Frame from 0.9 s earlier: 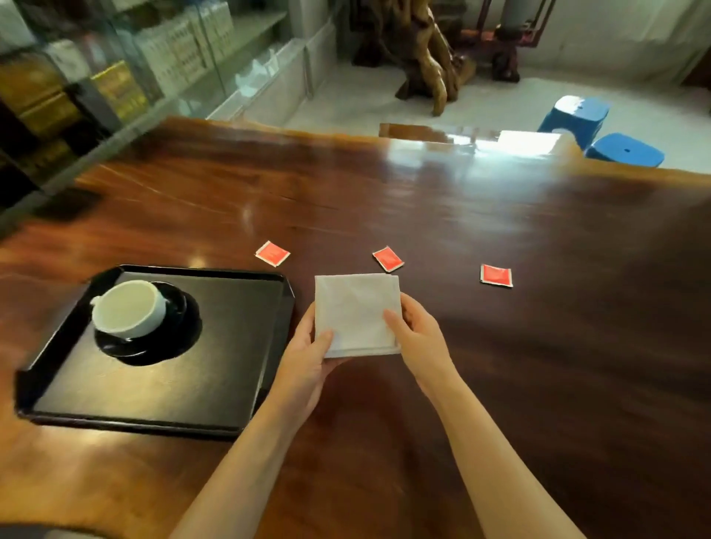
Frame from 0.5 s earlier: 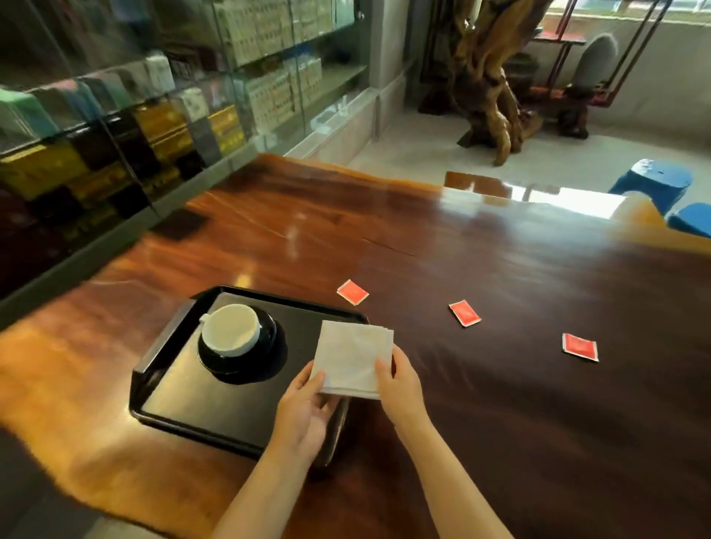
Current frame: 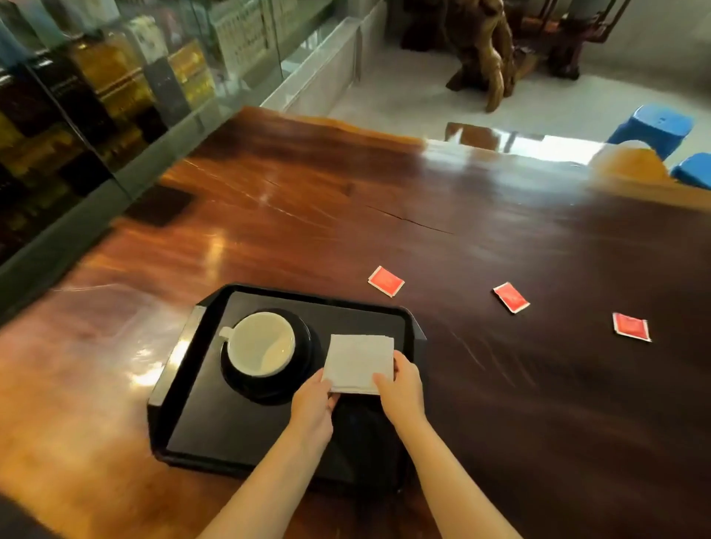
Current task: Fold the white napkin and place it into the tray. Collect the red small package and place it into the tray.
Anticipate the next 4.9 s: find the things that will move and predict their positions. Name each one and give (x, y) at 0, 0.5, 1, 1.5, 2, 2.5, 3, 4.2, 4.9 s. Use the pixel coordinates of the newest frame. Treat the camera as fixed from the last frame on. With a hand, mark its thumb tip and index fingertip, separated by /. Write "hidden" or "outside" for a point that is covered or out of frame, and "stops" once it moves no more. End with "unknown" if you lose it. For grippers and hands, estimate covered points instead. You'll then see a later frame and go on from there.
small red packet: (386, 281) (386, 281) (386, 281) (386, 281) (391, 282) (445, 284) hidden hidden hidden
small red packet: (511, 297) (511, 297) (511, 297) (511, 297) (509, 298) (498, 294) (486, 316) (579, 334) (593, 341)
left hand: (334, 375)/(339, 364) (330, 388)/(321, 375) (334, 391)/(313, 372) (382, 291)/(374, 271) (393, 284)/(378, 261) (435, 283)/(437, 267) (488, 303)/(488, 292) (589, 321)/(589, 315) (611, 331)/(607, 320)
right hand: (378, 370)/(383, 350) (365, 390)/(378, 363) (359, 392)/(380, 364) (445, 329)/(457, 312) (518, 303)/(534, 292) (509, 292)/(513, 287) (503, 313)/(501, 299) (632, 331)/(636, 303) (633, 324)/(621, 311)

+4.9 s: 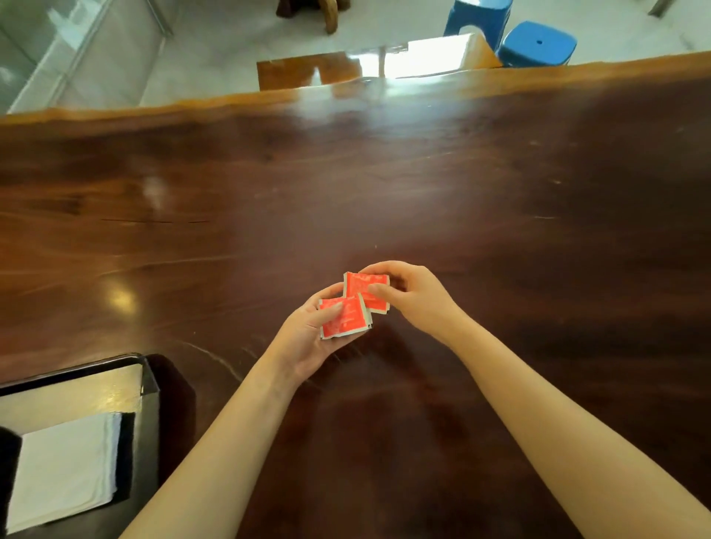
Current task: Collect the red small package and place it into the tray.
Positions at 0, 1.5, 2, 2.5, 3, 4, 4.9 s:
small red packet: (367, 291) outside outside outside outside outside outside
left hand: (348, 302)/(352, 285) outside outside outside outside outside outside
right hand: (370, 283)/(361, 270) outside outside outside outside outside outside

